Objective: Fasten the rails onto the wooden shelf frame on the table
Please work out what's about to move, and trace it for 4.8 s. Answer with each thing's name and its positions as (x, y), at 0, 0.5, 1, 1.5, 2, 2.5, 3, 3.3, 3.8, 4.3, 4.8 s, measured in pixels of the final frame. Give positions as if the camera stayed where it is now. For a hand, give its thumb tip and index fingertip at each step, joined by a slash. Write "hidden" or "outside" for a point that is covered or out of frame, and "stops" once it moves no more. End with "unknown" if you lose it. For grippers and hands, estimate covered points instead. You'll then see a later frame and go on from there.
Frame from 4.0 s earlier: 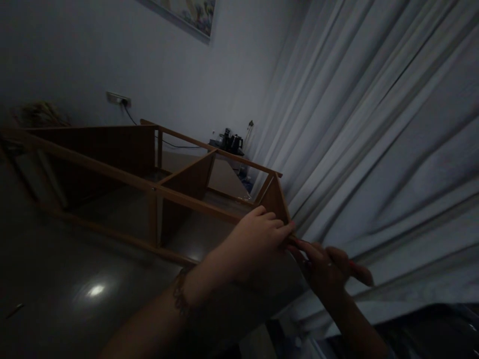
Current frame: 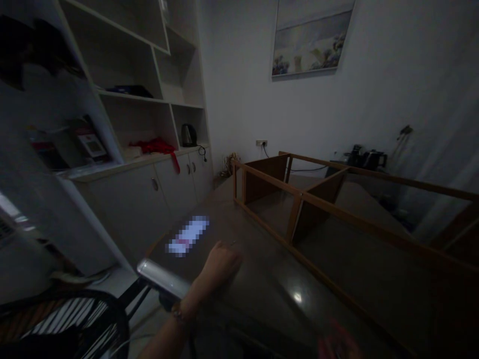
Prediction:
left hand: (241, 257)/(236, 264) (243, 256)/(236, 258) outside/(339, 346) outside/(411, 338) outside/(416, 358) outside/(411, 358) outside outside/(393, 339) outside outside (420, 350)/(401, 347)

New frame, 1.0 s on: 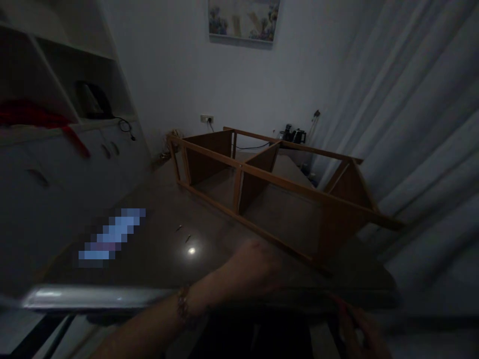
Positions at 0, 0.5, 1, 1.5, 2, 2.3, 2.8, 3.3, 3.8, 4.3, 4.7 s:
red-handled screwdriver: hidden (349, 304) (335, 287) (332, 286) (331, 290) (328, 288) (334, 296) hidden hidden hidden hidden
left hand: (280, 287)/(271, 275) (324, 267)/(310, 251) (316, 260)/(312, 261) (315, 261)/(310, 262) (316, 266)/(312, 266) (315, 267)/(302, 256) (312, 283)/(311, 283) (319, 287)/(311, 284) (314, 256)/(305, 258) (313, 265)/(308, 266) (316, 269)/(311, 267)

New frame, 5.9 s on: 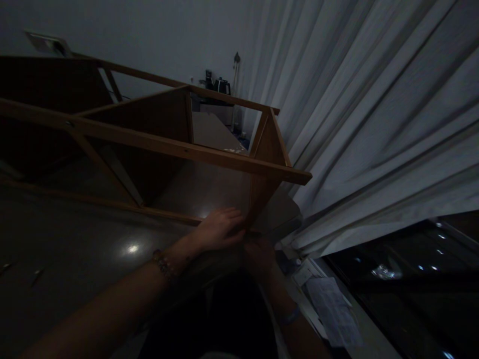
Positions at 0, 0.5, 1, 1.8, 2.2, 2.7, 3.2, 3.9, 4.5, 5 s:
left hand: (244, 231)/(243, 228) (246, 230)/(246, 229) (247, 230)/(248, 228) (249, 225)/(249, 226) (252, 225)/(251, 225) (253, 225)/(251, 224) (254, 225)/(252, 224) (252, 225)/(251, 225) (252, 226)/(252, 225) (249, 228)/(247, 223)
right hand: (244, 248)/(241, 248) (243, 248)/(242, 250) (248, 246)/(247, 253) (250, 245)/(246, 252) (254, 245)/(249, 251) (254, 246)/(248, 251) (252, 244)/(242, 254) (247, 243)/(244, 262) (249, 245)/(247, 253) (248, 245)/(240, 259)

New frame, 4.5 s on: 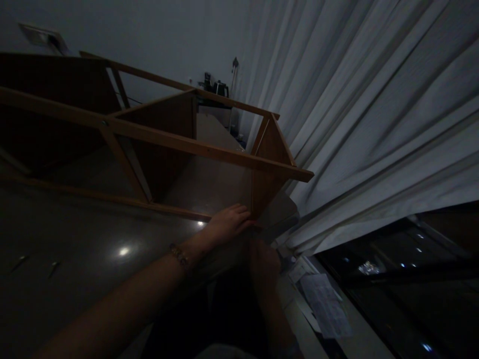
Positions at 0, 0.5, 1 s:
left hand: (254, 223)/(252, 222) (250, 224)/(248, 220) (239, 243)/(240, 236)
right hand: (250, 241)/(248, 249) (250, 240)/(241, 254) (242, 244)/(236, 250)

